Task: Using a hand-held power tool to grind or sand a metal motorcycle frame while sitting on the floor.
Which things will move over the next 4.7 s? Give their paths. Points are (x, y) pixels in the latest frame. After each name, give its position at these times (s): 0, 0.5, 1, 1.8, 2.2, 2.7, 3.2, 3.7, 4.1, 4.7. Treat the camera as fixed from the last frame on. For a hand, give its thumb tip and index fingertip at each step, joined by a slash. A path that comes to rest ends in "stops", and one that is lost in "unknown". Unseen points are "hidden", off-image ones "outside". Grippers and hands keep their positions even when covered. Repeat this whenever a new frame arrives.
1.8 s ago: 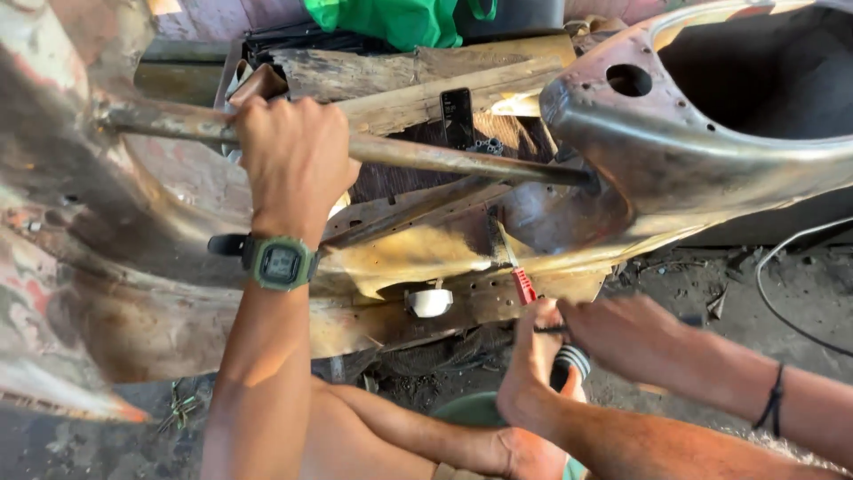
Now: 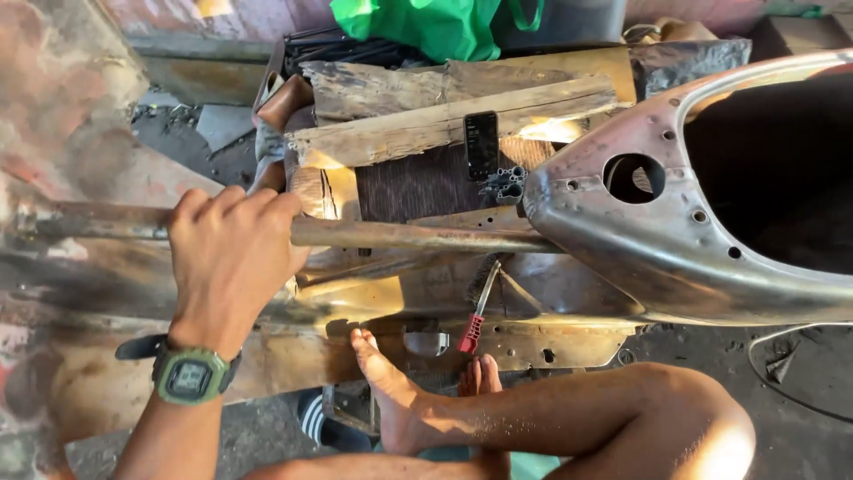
black-handled wire brush: hidden (662, 416) (491, 296) (536, 288) (557, 290) (498, 290) (524, 287) (516, 286) (501, 286) (528, 279)
left hand: (283, 228)/(285, 208) (295, 225)/(291, 220) (299, 217)/(293, 221) (300, 207)/(290, 225) (309, 244)/(294, 238) (300, 229)/(300, 234) (285, 214)/(291, 237) (293, 217)/(294, 234) (295, 246)/(297, 234) (305, 234)/(309, 234)

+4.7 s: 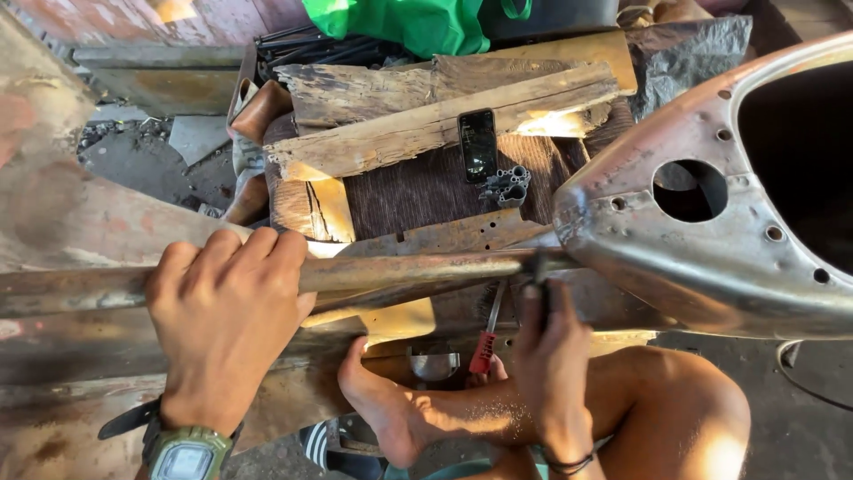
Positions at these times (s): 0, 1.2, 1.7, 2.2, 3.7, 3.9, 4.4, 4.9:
black-handled wire brush: (540, 285) (479, 294) (541, 276) (473, 290) (521, 323) (555, 315) (508, 300) (552, 279)
left hand: (276, 260)/(278, 263) (339, 235)/(337, 263) (332, 249)/(330, 257) (331, 242)/(331, 256) (333, 222)/(331, 262) (332, 228)/(330, 265) (337, 251)/(340, 251) (344, 257)/(338, 246)
right hand: (525, 295)/(518, 293) (478, 305)/(478, 302) (526, 287)/(530, 287) (461, 306)/(458, 313) (509, 328)/(517, 317) (544, 321)/(553, 312) (506, 303)/(520, 295) (530, 288)/(543, 284)

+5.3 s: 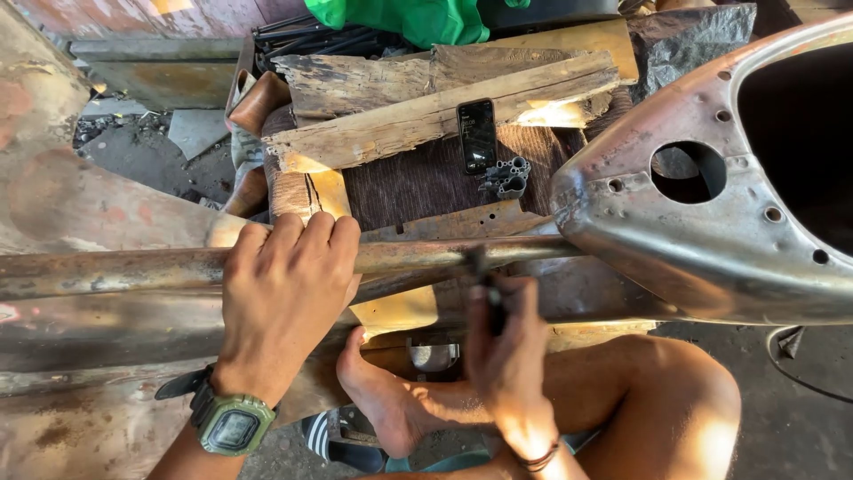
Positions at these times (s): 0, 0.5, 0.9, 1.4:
black-handled wire brush: (486, 285) (455, 287) (454, 284) (519, 283)
left hand: (327, 237)/(323, 247) (324, 222)/(324, 246) (327, 223)/(325, 245) (342, 249)/(324, 243)
right hand: (472, 293)/(483, 286) (450, 298)/(463, 287) (449, 295)/(461, 287) (497, 290)/(509, 283)

